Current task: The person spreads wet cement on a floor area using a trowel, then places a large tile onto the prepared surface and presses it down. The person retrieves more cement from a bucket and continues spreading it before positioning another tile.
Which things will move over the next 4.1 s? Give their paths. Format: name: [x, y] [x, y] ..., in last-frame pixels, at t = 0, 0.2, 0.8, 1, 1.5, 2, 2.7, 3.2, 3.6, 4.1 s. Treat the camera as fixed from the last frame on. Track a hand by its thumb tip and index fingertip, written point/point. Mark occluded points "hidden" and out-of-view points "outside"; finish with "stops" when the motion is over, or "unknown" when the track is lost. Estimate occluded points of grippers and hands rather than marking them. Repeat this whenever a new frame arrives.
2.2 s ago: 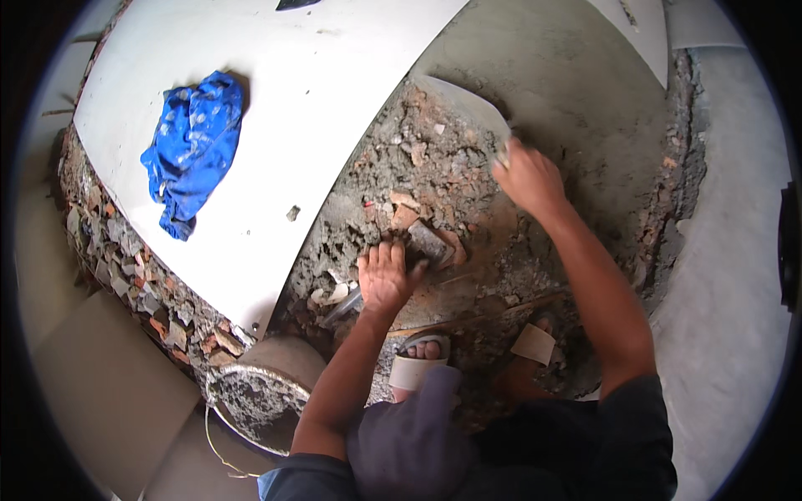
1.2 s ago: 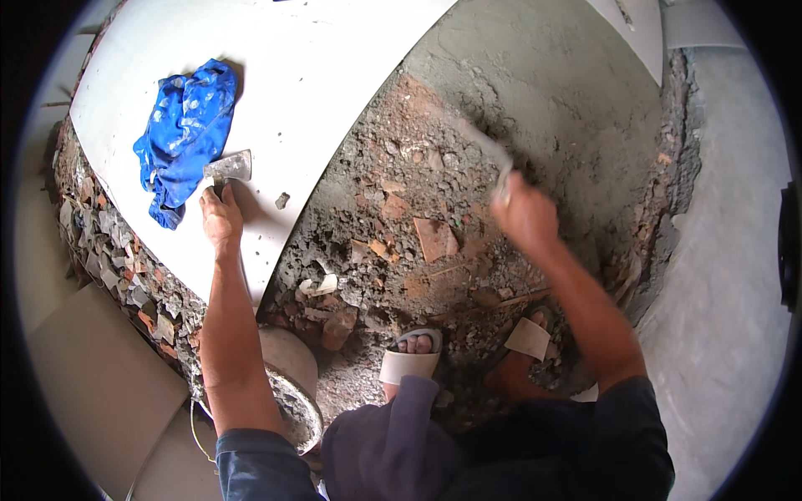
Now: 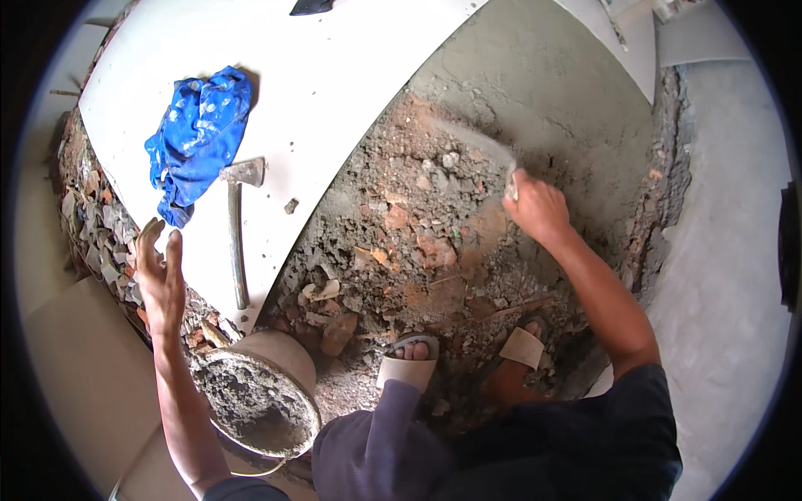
metal trowel with wooden handle: [484, 144] [452, 134] [425, 157] [378, 297] [366, 313] [405, 289] [491, 168] [588, 169] [576, 221] [605, 209]
left hand: [174, 230]/[159, 217] [152, 304]/[139, 285] [154, 421]/[142, 407] [141, 402]/[133, 386] [138, 374]/[128, 357] [135, 339]/[130, 319] [356, 227]/[339, 205] [416, 247]/[409, 229] [465, 402]/[453, 378] [655, 459]/[647, 439]
right hand: [508, 191]/[517, 176] [477, 194]/[486, 183] [442, 217]/[453, 208] [426, 334]/[429, 322] [412, 339]/[417, 329] [438, 328]/[443, 318] [516, 214]/[528, 214] [609, 203]/[615, 206] [588, 273]/[595, 268] [614, 254]/[617, 255]

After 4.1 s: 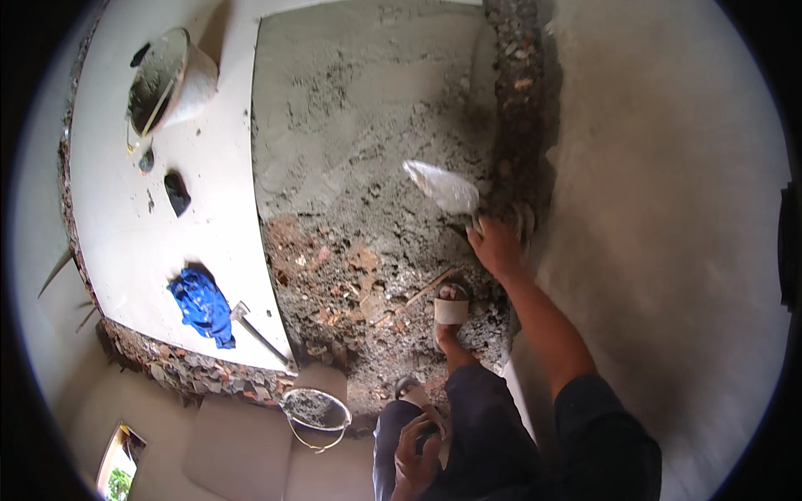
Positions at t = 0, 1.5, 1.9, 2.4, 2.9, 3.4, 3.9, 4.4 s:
metal trowel with wooden handle: [451, 192] [397, 72] [358, 12] [446, 15] [370, 15] [347, 77] [359, 228] [400, 73]
left hand: [437, 438]/[432, 423] [244, 206]/[242, 188] [245, 116]/[219, 120] [242, 119]/[213, 123] unknown
right hand: [474, 231]/[483, 225] [385, 122]/[400, 104] [332, 36]/[342, 26] [435, 27]/[441, 19] [347, 34]/[356, 22] [310, 109]/[316, 97] [338, 258]/[345, 242] [368, 111]/[390, 107]

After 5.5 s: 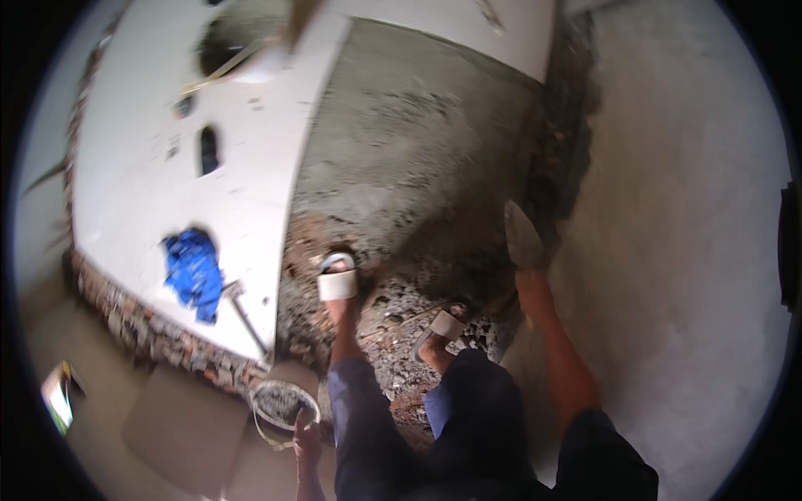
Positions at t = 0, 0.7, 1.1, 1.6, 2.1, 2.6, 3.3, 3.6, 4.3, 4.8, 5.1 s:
metal trowel with wooden handle: [523, 240] [347, 368] [282, 428] [290, 406] stops
large pale square tile: [186, 432] [186, 432] [186, 432] [186, 432] [186, 432] [180, 432] [177, 434] [166, 414] [169, 393] [175, 412] [176, 427]
left hand: [316, 428]/[304, 412] outside outside unknown
right hand: [519, 273]/[525, 273] [351, 474]/[350, 448] outside [309, 444]/[336, 424] [480, 441]/[491, 429] [336, 478]/[352, 472] [300, 468]/[311, 461] [188, 457]/[190, 436] [160, 432]/[164, 422] [166, 451]/[179, 440] [227, 471]/[235, 451]

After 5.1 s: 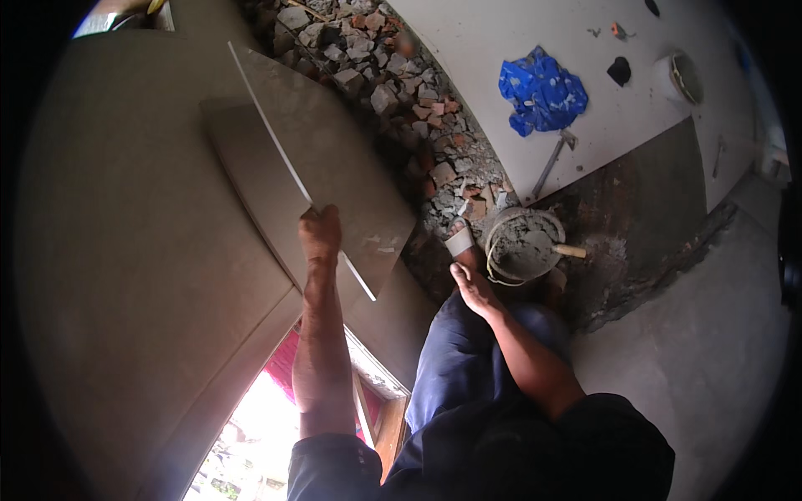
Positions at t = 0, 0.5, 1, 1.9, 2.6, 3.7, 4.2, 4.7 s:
large pale square tile: [323, 169] [327, 206] [371, 281] [683, 246] [675, 208] [661, 180] stops
left hand: [328, 207]/[326, 211] [274, 215]/[270, 230] [286, 437]/[295, 461] [705, 369]/[681, 373] [691, 161]/[675, 159] [652, 131]/[638, 134] [652, 128]/[635, 126] [650, 126]/[633, 127]
right hand: [442, 274]/[456, 255] [383, 274]/[373, 241] [482, 296]/[488, 277] [661, 331]/[644, 330] [664, 303]/[651, 304] [665, 267]/[655, 268] [666, 264]/[655, 263] [663, 253]/[655, 255]

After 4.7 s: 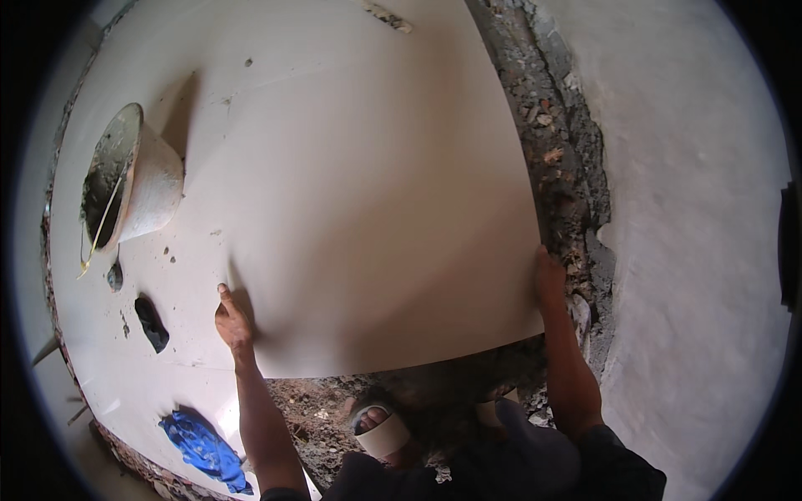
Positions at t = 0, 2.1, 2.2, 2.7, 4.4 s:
rubber mallet with wooden handle: [378, 11] [371, 23] [381, 21] [399, 117] [366, 203]
left hand: [222, 285]/[239, 309] [328, 168]/[299, 141] unknown
right hand: [541, 250]/[539, 260] [386, 54]/[403, 48] [396, 60]/[412, 64] [416, 180]/[431, 175] [407, 261]/[422, 249]

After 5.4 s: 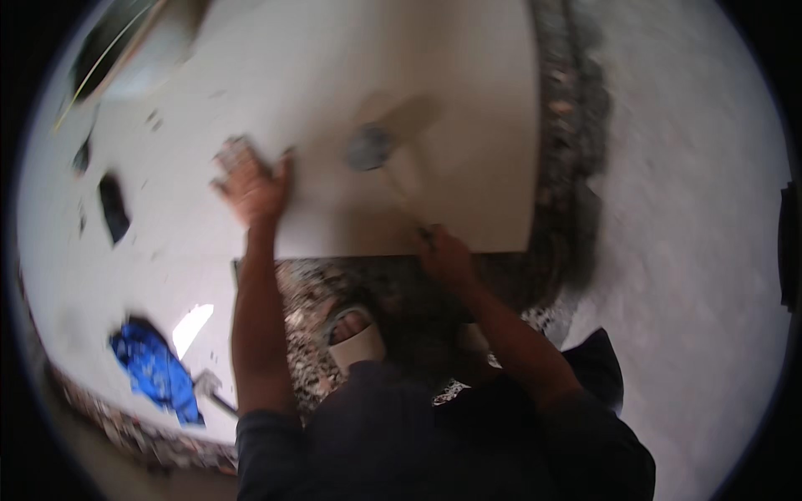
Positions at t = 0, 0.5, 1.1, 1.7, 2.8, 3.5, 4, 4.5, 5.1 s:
large pale square tile: [388, 113] [388, 113] [388, 113] [382, 107] [587, 135] [678, 134] [715, 197] [659, 167] [659, 167]
rubber mallet with wooden handle: [388, 175] [425, 166] [411, 338] [419, 331] hidden hidden hidden hidden hidden
left hand: [290, 154]/[239, 136] [362, 158]/[332, 113] [236, 261]/[243, 265] [233, 237]/[244, 242] [667, 373]/[683, 367] [725, 313]/[731, 294] [718, 310]/[741, 276] [420, 216]/[386, 194] outside
right hand: [416, 241]/[431, 234] [442, 231]/[455, 233] [459, 339]/[463, 323] [497, 235]/[514, 218] [544, 201]/[528, 201] [562, 225]/[548, 223] [570, 241]/[558, 237] [530, 277]/[521, 267] [422, 326]/[421, 306]

